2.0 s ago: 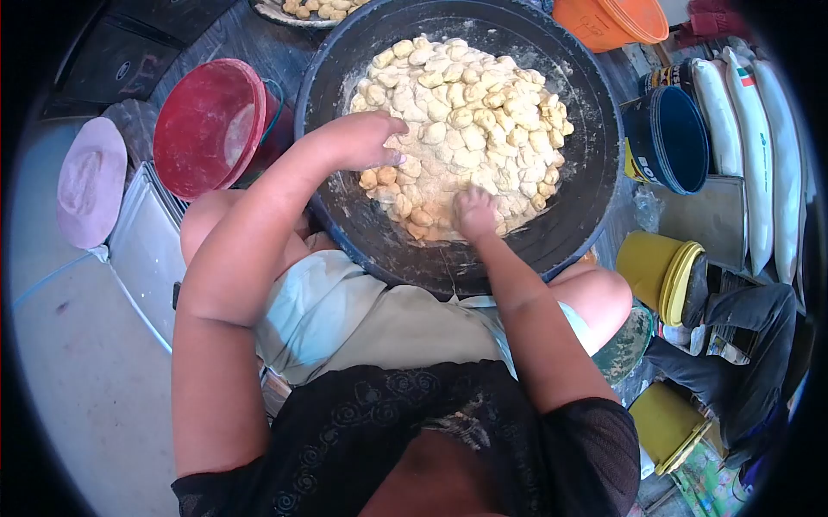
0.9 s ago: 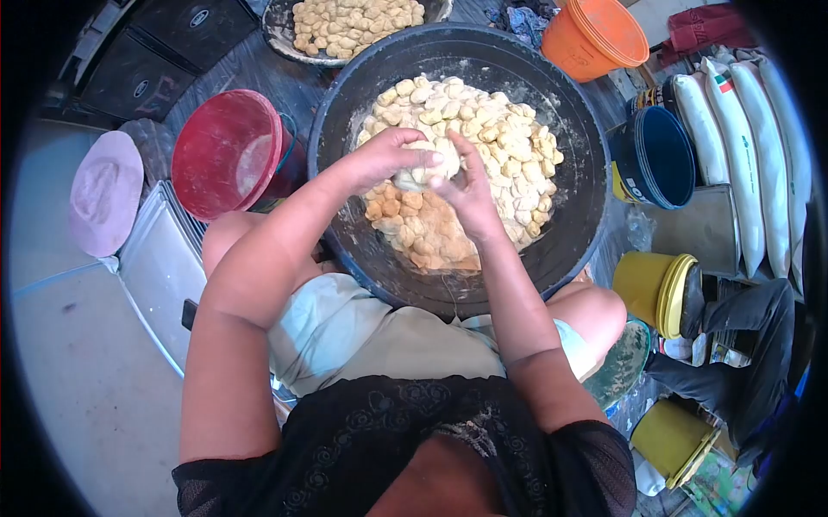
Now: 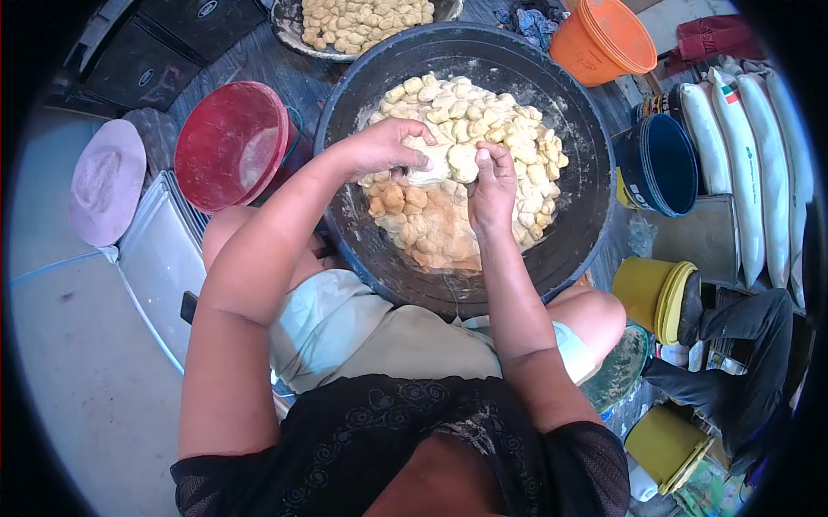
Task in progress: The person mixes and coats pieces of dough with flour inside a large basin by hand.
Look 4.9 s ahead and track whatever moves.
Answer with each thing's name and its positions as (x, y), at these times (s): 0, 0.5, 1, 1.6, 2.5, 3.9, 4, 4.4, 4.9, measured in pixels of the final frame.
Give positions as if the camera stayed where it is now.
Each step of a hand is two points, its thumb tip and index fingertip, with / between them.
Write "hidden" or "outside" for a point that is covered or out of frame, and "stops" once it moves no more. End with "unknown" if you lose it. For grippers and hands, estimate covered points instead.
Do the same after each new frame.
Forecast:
pile of floured dough pieces: (466, 178) (466, 178) (466, 178) (460, 153) (462, 149) (462, 162) stops
clump of stuck-together dough: (435, 163) (418, 154) (405, 146) hidden hidden hidden hidden hidden hidden
left hand: (429, 166)/(436, 154) (427, 147)/(431, 141) (410, 152)/(414, 137) (373, 172)/(372, 153) (408, 164)/(400, 157) (394, 156)/(375, 165) (401, 161)/(381, 161) (395, 175)/(382, 179) (395, 183)/(397, 192)
right hand: (480, 152)/(474, 142) (459, 165)/(469, 135) (450, 168)/(448, 155) (406, 201)/(400, 193) (400, 124)/(403, 113) (499, 159)/(468, 171) (557, 142)/(521, 187) (569, 195)/(528, 216) (392, 195)/(396, 176)

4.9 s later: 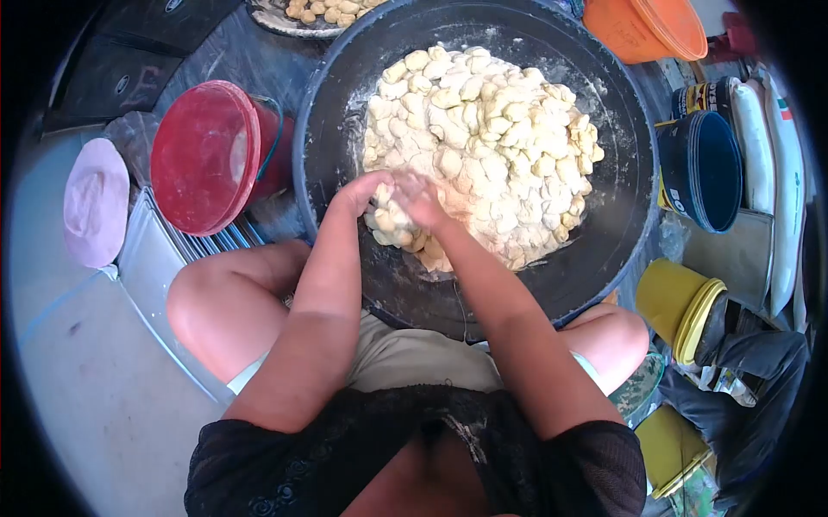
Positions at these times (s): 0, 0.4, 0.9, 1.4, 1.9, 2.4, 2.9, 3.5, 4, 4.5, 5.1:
pile of floured dough pieces: (479, 155) (484, 166) (490, 176) (482, 162) (479, 160) (479, 157) (479, 156) (482, 163) stops
left hand: (396, 183)/(401, 189) (428, 209)/(441, 202) (435, 230)/(449, 220) (387, 155)/(374, 150) (433, 184)/(409, 161) (425, 171)/(414, 163) (443, 194)/(429, 184) (432, 223)/(431, 200) (434, 269)/(436, 234) (431, 278)/(429, 247) (428, 193)/(412, 175)
right hand: (395, 193)/(400, 171) (485, 198)/(481, 180) (494, 206)/(495, 198) (475, 242)/(483, 228) (492, 223)/(503, 210) (443, 170)/(439, 156) (450, 195)/(446, 177) (461, 227)/(460, 202) (465, 244)/(488, 228) (457, 230)/(474, 206) (440, 253)/(453, 252)

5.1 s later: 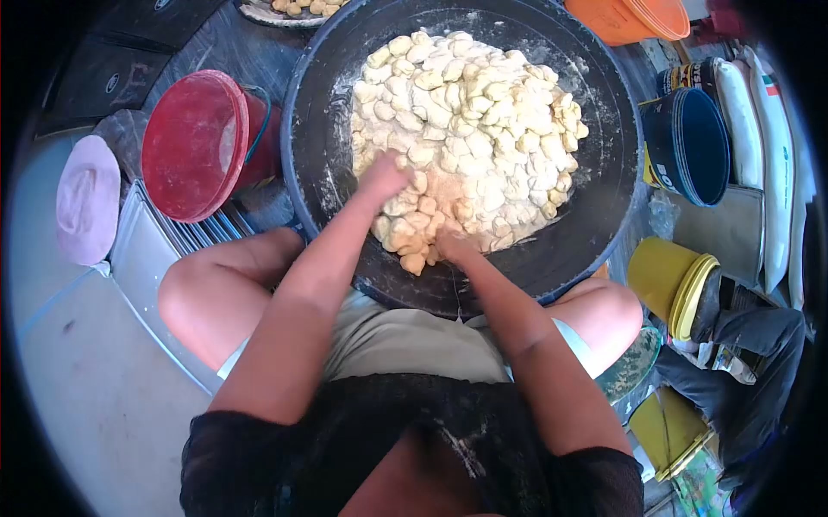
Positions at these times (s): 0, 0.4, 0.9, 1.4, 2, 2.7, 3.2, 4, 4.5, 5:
pile of floured dough pieces: (464, 145) (467, 147) (464, 147) (467, 151) (469, 151) (464, 151) (465, 150) (465, 149) (460, 134) (433, 136)
handful of dough pieces: hidden hidden hidden hidden (416, 240) (434, 236) (429, 238) (426, 235) (426, 222) (373, 62)
left hand: (414, 171)/(398, 156) (427, 208)/(424, 174) (399, 181)/(384, 179) (436, 201)/(433, 203) (420, 178)/(394, 158) (441, 226)/(422, 201) (425, 212)/(404, 202) (427, 229)/(410, 206) (412, 246)/(427, 198) (365, 44)/(374, 10)
right hand: (428, 231)/(441, 232) (427, 186)/(444, 164) (456, 212)/(479, 202) (443, 214)/(464, 218) (434, 246)/(427, 224) (486, 216)/(511, 221) (488, 230)/(503, 228) (447, 212)/(468, 214) (416, 245)/(440, 198) (398, 34)/(389, 35)

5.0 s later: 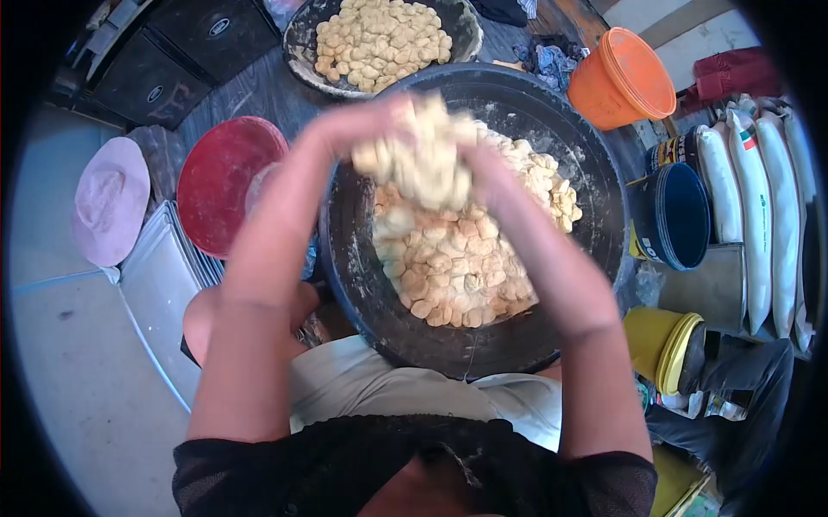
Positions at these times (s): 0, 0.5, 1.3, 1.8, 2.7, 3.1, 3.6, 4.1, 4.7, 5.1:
pile of floured dough pieces: (468, 233) (468, 233) (480, 218) (472, 220) (474, 223) (475, 222) (474, 221) (473, 218) (469, 232) (469, 232)
handful of dough pieces: (420, 153) (381, 60) hidden hidden hidden hidden hidden hidden hidden hidden
handful of dough pieces: hidden hidden hidden hidden (424, 306) (420, 300) (422, 297) (427, 298) (409, 97) (376, 64)
left hand: (420, 139)/(424, 105) (426, 90)/(424, 88) (414, 202)/(408, 194) (414, 283)/(395, 275) (449, 286)/(430, 270) (430, 287)/(422, 273) (412, 319)/(430, 266) (416, 314)/(431, 283) (409, 82)/(406, 76) (407, 104)/(395, 97)
right hand: (444, 132)/(433, 129) (425, 138)/(432, 132) (407, 296)/(434, 275) (439, 306)/(463, 299) (449, 285)/(446, 293) (447, 276)/(468, 261) (415, 317)/(436, 274) (435, 312)/(438, 289) (440, 82)/(440, 67) (432, 200)/(442, 194)

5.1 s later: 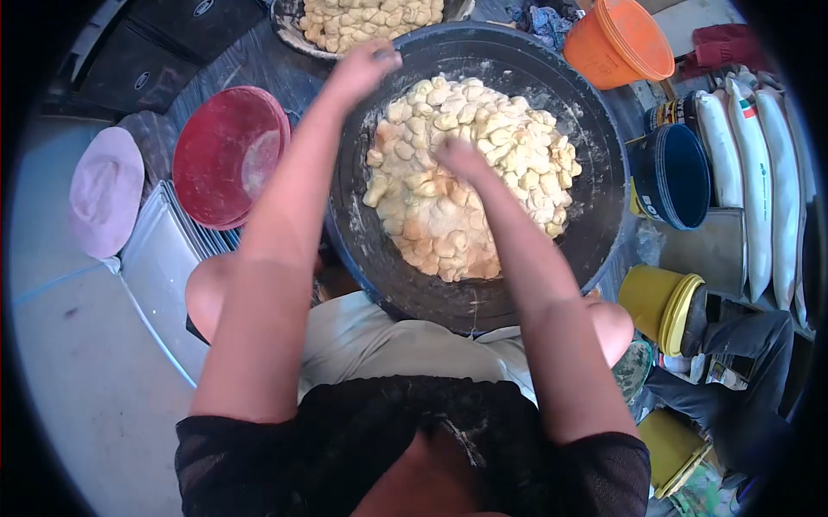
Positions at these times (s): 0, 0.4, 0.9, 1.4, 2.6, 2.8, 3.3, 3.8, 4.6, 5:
left hand: (402, 60)/(390, 55) (425, 215)/(405, 203) (414, 224)/(400, 203) (424, 253)/(416, 256) (402, 177)/(392, 193) (408, 175)/(399, 185) (416, 182)/(415, 200) (418, 191)/(421, 216) (416, 228)/(406, 196) (415, 243)/(409, 216)
right hand: (431, 153)/(441, 148) (441, 261)/(435, 239) (415, 270)/(409, 242) (445, 258)/(445, 247) (454, 242)/(448, 249) (462, 239)/(447, 241) (464, 237)/(443, 238) (461, 232)/(436, 232) (423, 284)/(425, 276) (517, 246)/(528, 238)

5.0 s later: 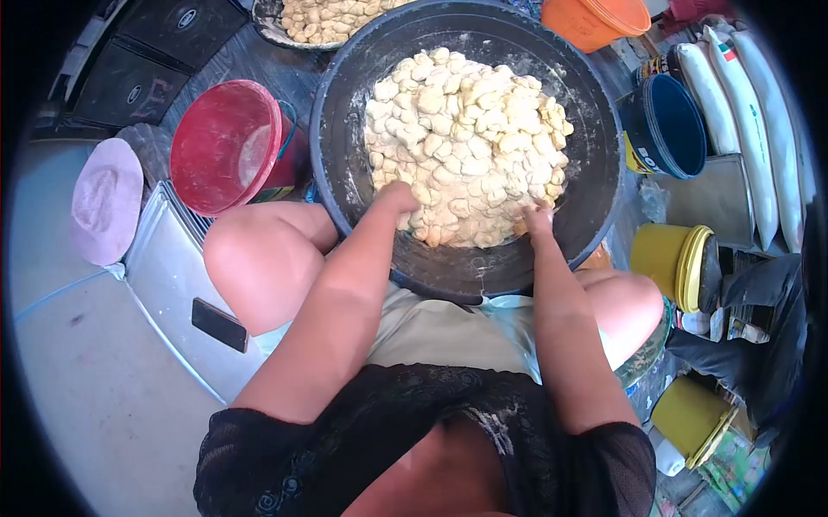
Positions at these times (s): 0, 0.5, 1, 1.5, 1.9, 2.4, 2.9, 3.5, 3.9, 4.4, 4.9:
pile of floured dough pieces: (466, 149) (469, 141) (471, 134) (467, 132) (464, 139) stops
left hand: (414, 214)/(406, 189) (417, 189)/(405, 174) (445, 120)/(443, 111) (438, 109)/(433, 110) (430, 58)/(422, 68) (392, 144)/(380, 142) (420, 197)/(413, 190) (412, 161)/(416, 155) (389, 131)/(394, 141) (436, 199)/(412, 199) (414, 182)/(399, 201)
right hand: (518, 209)/(529, 201) (461, 164)/(461, 154) (465, 139)/(458, 146) (452, 145)/(444, 145) (466, 75)/(453, 86) (424, 111)/(435, 105) (419, 160)/(419, 164) (460, 139)/(465, 137) (444, 155)/(438, 162) (430, 222)/(433, 235) (426, 201)/(413, 214)

